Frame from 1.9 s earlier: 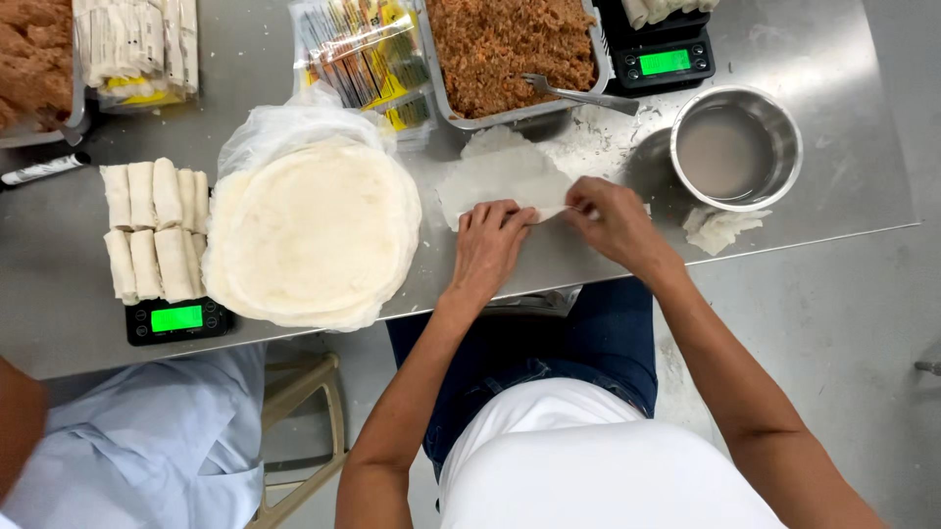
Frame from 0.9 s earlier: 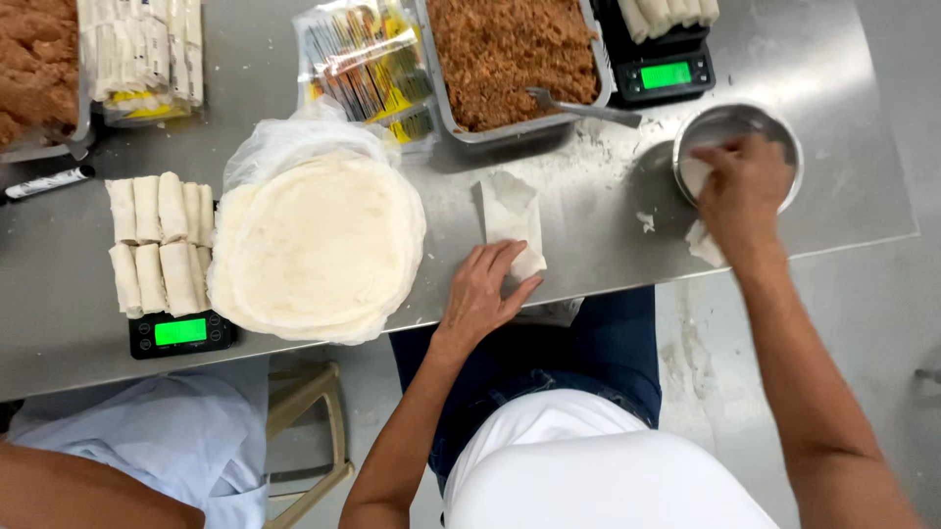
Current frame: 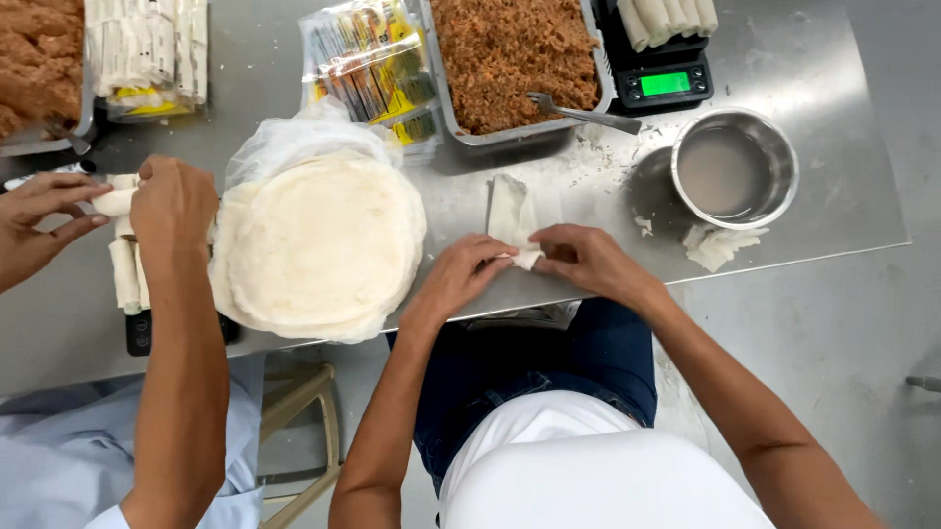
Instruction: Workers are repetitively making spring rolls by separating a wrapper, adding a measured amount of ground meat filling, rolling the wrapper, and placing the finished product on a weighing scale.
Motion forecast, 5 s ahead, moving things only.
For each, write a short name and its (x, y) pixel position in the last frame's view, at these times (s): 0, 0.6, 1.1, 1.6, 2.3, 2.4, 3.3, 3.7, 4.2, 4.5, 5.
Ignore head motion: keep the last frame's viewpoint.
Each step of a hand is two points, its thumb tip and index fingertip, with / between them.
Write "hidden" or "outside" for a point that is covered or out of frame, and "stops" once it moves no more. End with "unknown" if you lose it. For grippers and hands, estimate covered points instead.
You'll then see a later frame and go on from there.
first spring roll: (516, 235) (508, 224) (506, 216) (498, 193) (522, 184) (531, 187) outside outside hidden hidden hidden
small bunch of round wrappers: (326, 242) (326, 242) (326, 242) (326, 242) (326, 242) (326, 242) (491, 321) (529, 217) (531, 214) (528, 211) (520, 217)
left hand: (509, 263)/(516, 250) (511, 233)/(506, 233) (506, 228)/(506, 220) (497, 206)/(498, 196) (529, 194)/(538, 178) (534, 195)/(537, 183) (505, 256)/(512, 237) (470, 253)/(484, 243) (491, 258)/(492, 243) (491, 259)/(489, 244) (503, 273)/(471, 227)
right hand: (532, 271)/(531, 237) (523, 236)/(518, 226) (520, 226)/(514, 214) (520, 217)/(496, 197) (531, 194)/(522, 180) (537, 194)/(532, 181) (516, 288)/(486, 224) (530, 283)/(526, 269) (531, 245)/(531, 232) (513, 285)/(521, 257) (532, 250)/(533, 247)

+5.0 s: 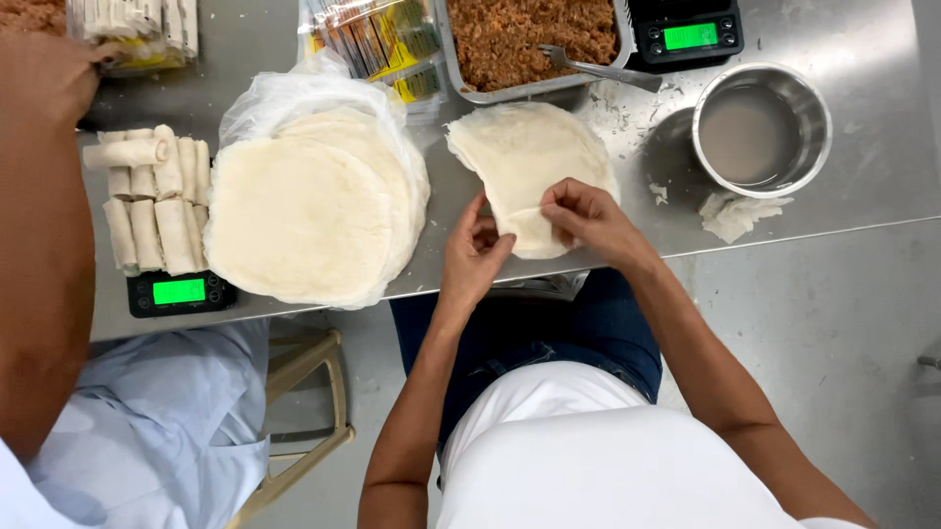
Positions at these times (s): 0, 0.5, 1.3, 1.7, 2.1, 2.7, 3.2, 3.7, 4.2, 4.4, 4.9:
small bunch of round wrappers: (532, 179) (519, 194) (511, 206) (512, 216) (510, 218) (505, 219) (317, 211) (326, 207) stops
thin wrapper made into a second spring roll: (532, 179) (522, 190) (509, 196) (507, 194) (504, 196) (516, 167) (559, 180) (534, 188) (531, 196) stops
metal fork: (601, 69) (601, 69) (601, 69) (601, 69) (601, 69) (601, 69) (601, 69) (604, 69) (593, 44) (595, 57) (594, 195)
portion of ground meat filling: hidden hidden hidden hidden hidden hidden hidden hidden hidden (534, 70) (539, 211)
left hand: (513, 237)/(481, 188) (480, 221)/(466, 190) (466, 231)/(466, 223) (458, 234)/(454, 179) (469, 247)/(467, 198) (442, 203)/(441, 161) (264, 177)/(189, 153) (518, 235)/(495, 246) (532, 242)/(516, 215) (537, 242)/(487, 181) (540, 246)/(484, 177)
right hand: (544, 213)/(544, 209) (541, 195)/(528, 191) (497, 156)/(498, 152) (498, 177)/(494, 161) (484, 176)/(490, 164) (537, 155)/(540, 145) (566, 129)/(557, 131) (650, 96)/(648, 74) (637, 32)/(609, 29) (635, 53)/(608, 49) (647, 203)/(619, 197)

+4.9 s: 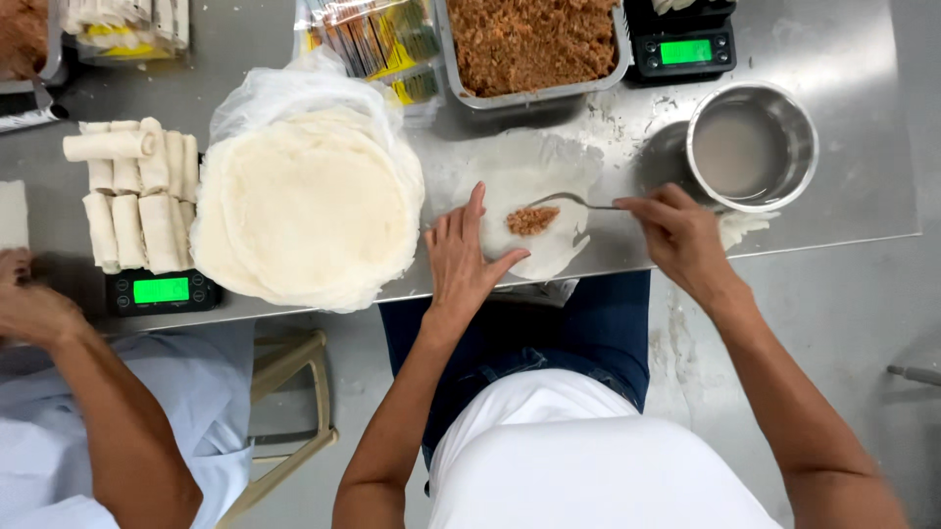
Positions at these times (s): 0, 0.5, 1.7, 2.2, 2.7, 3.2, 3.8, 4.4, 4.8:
thin wrapper made into a second spring roll: (529, 203) (529, 203) (515, 178) (510, 202) (514, 203) (512, 209) (508, 208) (504, 186) (496, 159)
metal fork: (585, 204) (589, 140) (588, 78) stops
left hand: (532, 254)/(478, 183) (527, 271)/(521, 245) (541, 219)/(547, 206) (499, 234)/(514, 220) (541, 251)/(527, 222) (516, 251)/(522, 209) (521, 229)/(513, 202) (503, 201)/(503, 178) (496, 173)/(495, 119)
right hand: (637, 214)/(610, 207) (645, 166)/(623, 165) (560, 205)/(553, 194) (541, 242)/(522, 233) (683, 148)/(666, 133) (540, 177)/(508, 169) (523, 215)/(514, 205) (519, 189)/(512, 183) (516, 180)/(490, 142)

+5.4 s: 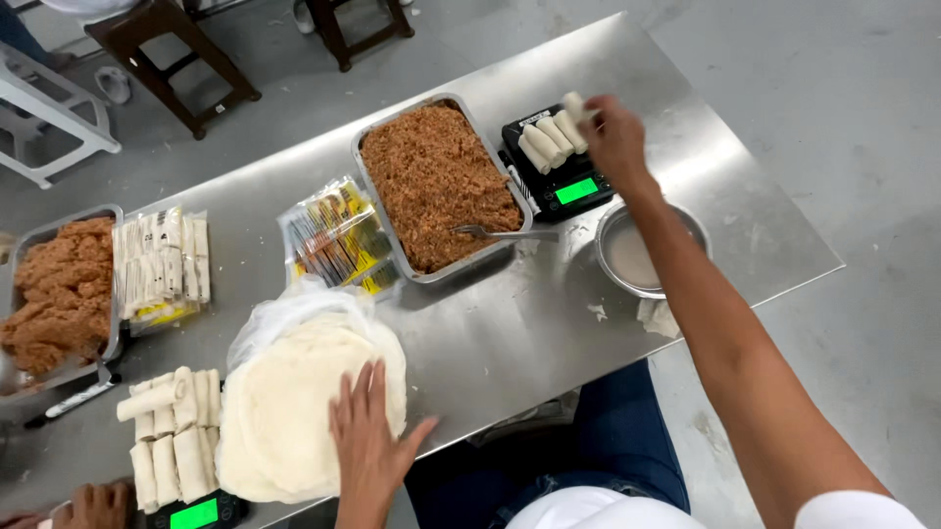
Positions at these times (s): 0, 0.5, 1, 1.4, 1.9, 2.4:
small bunch of round wrappers: (313, 404) (315, 398) (456, 381) (479, 331) (469, 352) (460, 384)
left hand: (434, 413)/(380, 360) (359, 428)/(359, 410) (438, 379)/(403, 353) (460, 374)/(462, 366) (459, 377)/(450, 359) (435, 349)/(438, 346)
right hand: (575, 127)/(578, 115) (607, 100)/(610, 132) (503, 356)/(466, 358) (477, 385)/(476, 372) (496, 347)/(489, 349) (491, 334)/(488, 339)

